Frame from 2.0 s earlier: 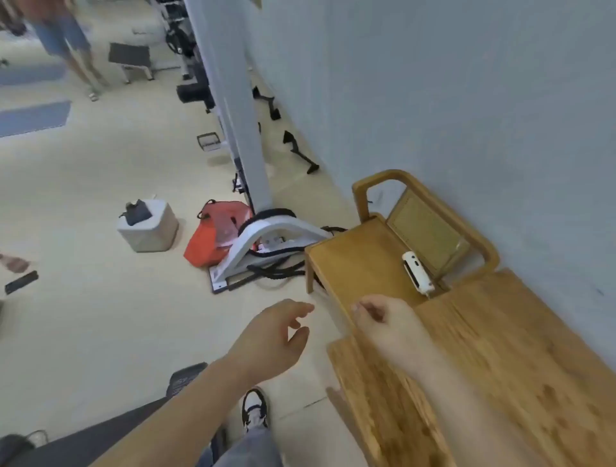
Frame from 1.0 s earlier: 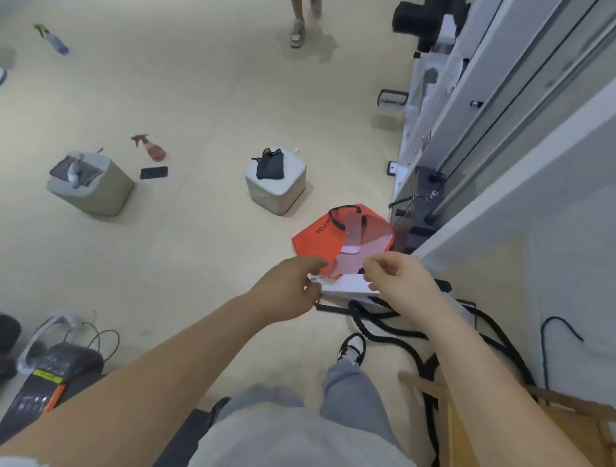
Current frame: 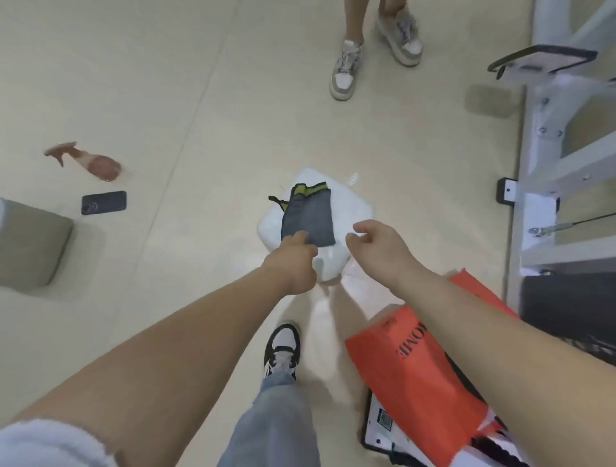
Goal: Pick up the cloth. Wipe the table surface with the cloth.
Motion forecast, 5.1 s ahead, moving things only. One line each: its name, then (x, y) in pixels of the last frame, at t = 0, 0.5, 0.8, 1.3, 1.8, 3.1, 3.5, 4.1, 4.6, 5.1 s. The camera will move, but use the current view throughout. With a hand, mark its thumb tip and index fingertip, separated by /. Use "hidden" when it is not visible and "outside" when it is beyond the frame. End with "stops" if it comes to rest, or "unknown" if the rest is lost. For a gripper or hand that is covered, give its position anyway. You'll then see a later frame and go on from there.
dark gray cloth with green trim: (308, 215) (315, 223) (413, 357) hidden hidden hidden hidden hidden hidden hidden
left hand: (304, 272)/(308, 262) (326, 255)/(320, 261) (414, 352)/(409, 361) unknown
right hand: (350, 233)/(352, 224) (362, 249)/(365, 261) (432, 317)/(418, 342) unknown

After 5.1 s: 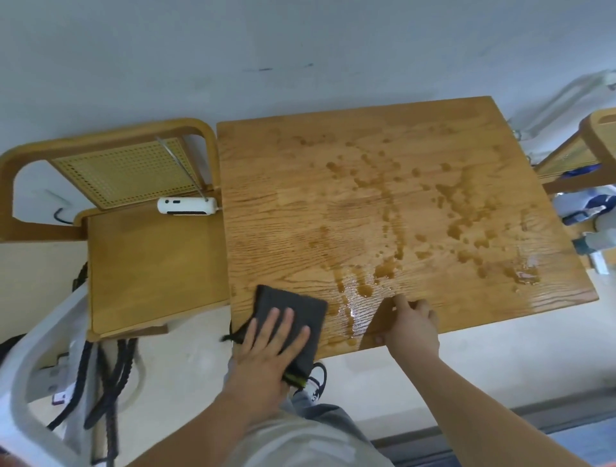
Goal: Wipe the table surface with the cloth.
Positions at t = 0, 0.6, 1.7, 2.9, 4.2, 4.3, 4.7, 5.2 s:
dark gray cloth with green trim: (287, 329) (272, 311) (328, 280) (376, 266) (382, 251) (359, 233) (335, 259) (361, 302)
left hand: (284, 381)/(302, 324) (282, 361)/(282, 304) (314, 314)/(339, 274) (370, 306)/(394, 267) (360, 278)/(390, 250) (362, 267)/(372, 231) (341, 302)/(349, 259) (356, 344)/(379, 300)
right hand: (382, 336)/(395, 303) (382, 334)/(396, 295) (381, 332)/(415, 295) (407, 331)/(430, 278) (404, 327)/(431, 274) (404, 329)/(431, 275) (406, 330)/(430, 277) (405, 331)/(428, 280)

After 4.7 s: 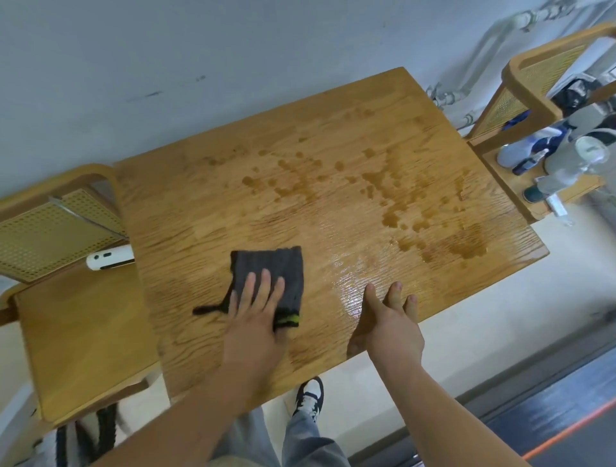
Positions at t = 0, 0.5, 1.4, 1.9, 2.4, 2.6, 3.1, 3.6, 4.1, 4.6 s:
dark gray cloth with green trim: (268, 284) (303, 325) (380, 312) (261, 363) (225, 359) (228, 348) (178, 256) (199, 305) (177, 230) (182, 245)
left hand: (284, 329)/(283, 280) (307, 372)/(319, 318) (377, 353)/(397, 311) (269, 430)/(276, 366) (198, 400)/(210, 350) (138, 391)/(155, 347) (100, 322)/(117, 295) (138, 265)/(138, 231) (114, 267)/(140, 235) (139, 255)/(139, 209)
right hand: (357, 342)/(371, 278) (357, 343)/(370, 280) (430, 345)/(414, 352) (315, 331)/(315, 358) (229, 367)/(223, 332) (217, 389)/(230, 349) (156, 280)/(178, 244) (172, 330)/(205, 308) (156, 257)/(178, 225) (162, 269)/(177, 232)

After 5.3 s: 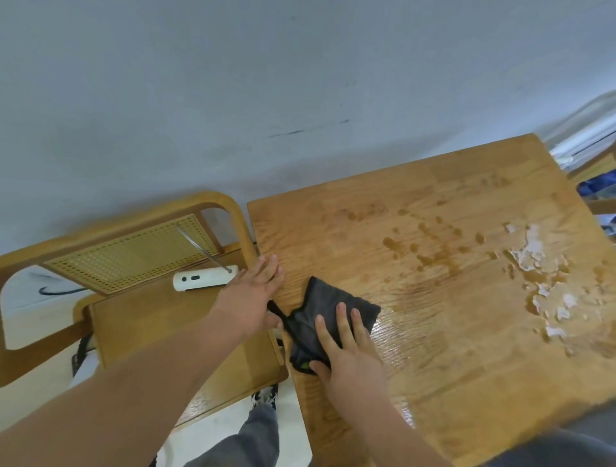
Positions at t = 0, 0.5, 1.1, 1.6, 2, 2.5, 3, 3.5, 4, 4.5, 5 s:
dark gray cloth with green trim: (331, 323) (314, 236) (319, 267) (314, 237) (312, 254) (276, 202) (340, 291) (339, 191) (340, 275) (338, 245) (377, 310)
left hand: (284, 318)/(283, 263) (287, 317)/(282, 268) (286, 315)/(283, 261) (285, 308)/(283, 262) (285, 298)/(256, 246) (283, 304)/(255, 252) (286, 304)/(278, 228) (286, 306)/(281, 230) (285, 301)/(281, 228) (286, 307)/(280, 233) (330, 325)/(319, 252)
right hand: (311, 375)/(324, 327) (294, 262)/(301, 224) (305, 296)/(307, 255) (299, 265)/(305, 227) (299, 286)/(300, 245) (259, 221)/(263, 187) (328, 322)/(329, 280) (324, 214)/(332, 182) (332, 308)/(329, 265) (323, 271)/(329, 235) (363, 341)/(366, 295)

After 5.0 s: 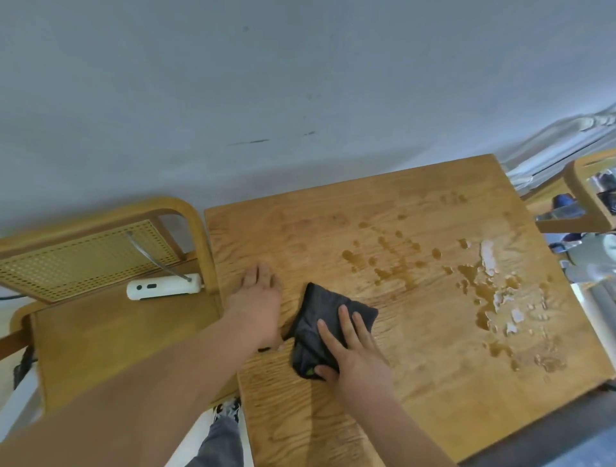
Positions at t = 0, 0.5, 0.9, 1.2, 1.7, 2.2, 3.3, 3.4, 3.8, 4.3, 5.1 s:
dark gray cloth with green trim: (331, 327) (344, 237) (337, 298) (325, 208) (336, 292) (325, 232) (348, 410) (357, 412) (387, 371) (407, 288) (395, 267)
left hand: (282, 343)/(276, 266) (298, 345)/(280, 270) (292, 342)/(280, 269) (291, 341)/(282, 268) (289, 347)/(279, 275) (292, 341)/(281, 268) (310, 452)/(317, 394) (310, 453)/(318, 397) (337, 427)/(336, 370) (366, 363)/(352, 316) (365, 342)/(335, 285)
right hand: (315, 359)/(321, 312) (326, 259)/(337, 227) (323, 331)/(325, 287) (311, 233)/(315, 199) (324, 326)/(325, 286) (309, 258)/(314, 221) outside/(336, 410) (351, 460)/(344, 405) (379, 412)/(375, 363) (400, 320)/(394, 276) (386, 309)/(386, 259)

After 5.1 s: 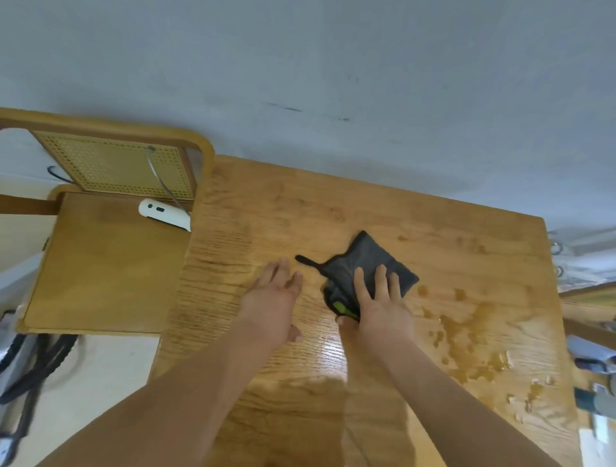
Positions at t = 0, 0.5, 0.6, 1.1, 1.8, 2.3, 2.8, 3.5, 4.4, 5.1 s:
dark gray cloth with green trim: (367, 275) (370, 238) (365, 266) (377, 228) (416, 211) (423, 199) (381, 286) (423, 325) (388, 347) (433, 454)
left hand: (301, 332)/(300, 266) (304, 326)/(302, 259) (303, 328)/(301, 262) (302, 328)/(300, 263) (332, 315)/(325, 244) (334, 313)/(330, 244) (331, 315)/(325, 244) (363, 377)/(360, 298) (334, 404)/(338, 349) (426, 433)/(421, 380)
right hand: (338, 312)/(361, 264) (356, 262)/(362, 229) (352, 294)/(355, 257) (360, 250)/(368, 221) (395, 228)/(410, 203) (405, 210)/(421, 188) (383, 315)/(380, 281) (416, 348)/(417, 311) (369, 372)/(386, 338) outside/(424, 459)

